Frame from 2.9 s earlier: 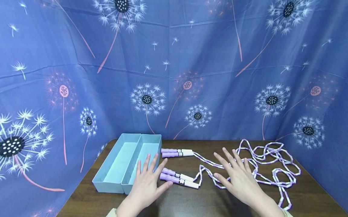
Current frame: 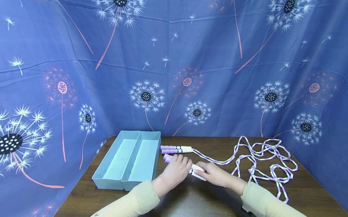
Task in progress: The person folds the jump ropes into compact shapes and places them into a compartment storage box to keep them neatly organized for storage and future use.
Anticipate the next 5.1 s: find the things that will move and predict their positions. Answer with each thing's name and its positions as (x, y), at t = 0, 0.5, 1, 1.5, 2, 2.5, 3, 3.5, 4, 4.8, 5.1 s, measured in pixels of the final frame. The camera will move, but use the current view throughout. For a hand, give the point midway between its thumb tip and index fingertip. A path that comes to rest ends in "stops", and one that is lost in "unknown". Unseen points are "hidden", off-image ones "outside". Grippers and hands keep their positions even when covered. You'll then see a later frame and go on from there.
purple and white beaded jump rope: (195, 171) (196, 168) (197, 167) (198, 167) (197, 161) (194, 148) (191, 136) (185, 129) (182, 133) (189, 154) (190, 159)
left hand: (190, 166) (189, 162) (193, 161) (195, 162) (192, 158) (189, 152) (189, 149) (181, 142) (178, 147) (192, 167) (196, 170)
right hand: (198, 172) (201, 171) (203, 171) (203, 171) (209, 157) (208, 163) (217, 166) (220, 166) (216, 166) (203, 160) (202, 159)

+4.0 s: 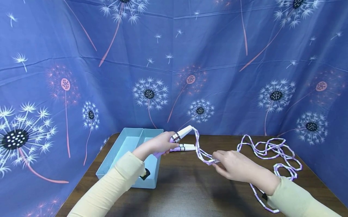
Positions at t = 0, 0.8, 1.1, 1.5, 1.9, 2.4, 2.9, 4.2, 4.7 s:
purple and white beaded jump rope: (185, 131) (193, 153) (193, 157) (195, 160) (195, 159) (199, 160) (202, 161) (198, 137) (192, 131)
left hand: (181, 146) (195, 165) (199, 169) (199, 170) (199, 167) (196, 166) (197, 161) (194, 139) (187, 133)
right hand: (219, 165) (207, 159) (205, 158) (204, 159) (204, 158) (209, 158) (208, 158) (205, 158) (206, 175)

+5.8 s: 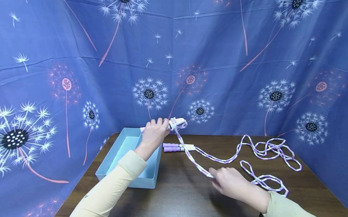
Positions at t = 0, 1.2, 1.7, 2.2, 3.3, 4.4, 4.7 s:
purple and white beaded jump rope: (176, 124) (195, 151) (200, 160) (204, 173) (205, 160) (192, 124) (191, 127)
left hand: (170, 126) (185, 150) (192, 158) (198, 168) (198, 148) (186, 130) (185, 133)
right hand: (217, 181) (218, 149) (217, 136) (223, 125) (223, 132) (205, 158) (205, 161)

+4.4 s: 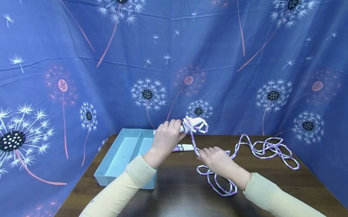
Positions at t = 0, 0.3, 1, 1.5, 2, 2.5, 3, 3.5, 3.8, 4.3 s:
purple and white beaded jump rope: (190, 124) (189, 127) (192, 141) (196, 153) (202, 164) (203, 166) (201, 155) (195, 140) (192, 137) (187, 132)
left hand: (185, 129) (183, 133) (183, 140) (189, 150) (195, 156) (197, 158) (197, 151) (190, 139) (187, 137) (182, 132)
right hand: (204, 157) (204, 161) (210, 161) (210, 151) (208, 150) (206, 151) (204, 154) (203, 158) (203, 161) (205, 170)

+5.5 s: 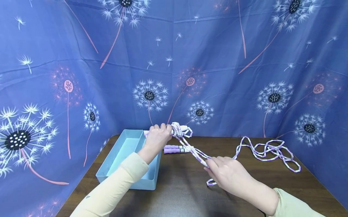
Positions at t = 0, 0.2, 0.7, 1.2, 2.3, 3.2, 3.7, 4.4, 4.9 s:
purple and white beaded jump rope: (178, 130) (180, 134) (191, 148) (203, 169) (205, 166) (200, 145) (196, 134) (183, 125) (181, 127)
left hand: (172, 132) (173, 136) (182, 147) (196, 163) (199, 153) (194, 141) (191, 136) (178, 129) (177, 130)
right hand: (212, 169) (212, 164) (214, 147) (218, 137) (214, 148) (208, 151) (200, 159) (194, 176) (200, 170)

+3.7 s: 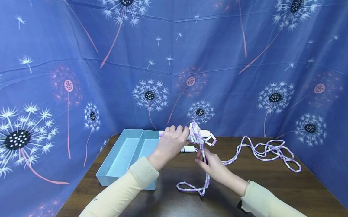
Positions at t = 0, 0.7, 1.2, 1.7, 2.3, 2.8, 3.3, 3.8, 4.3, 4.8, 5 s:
purple and white beaded jump rope: (196, 134) (183, 125) (182, 127) (188, 135) (199, 155) (205, 171) (207, 169) (209, 167) (205, 152) (201, 141) (199, 139)
left hand: (191, 136) (178, 129) (177, 130) (181, 135) (193, 154) (199, 164) (202, 160) (203, 156) (199, 148) (195, 143) (192, 140)
right hand: (201, 159) (195, 177) (200, 171) (205, 168) (211, 161) (214, 158) (214, 154) (214, 148) (214, 146) (212, 152) (212, 152)

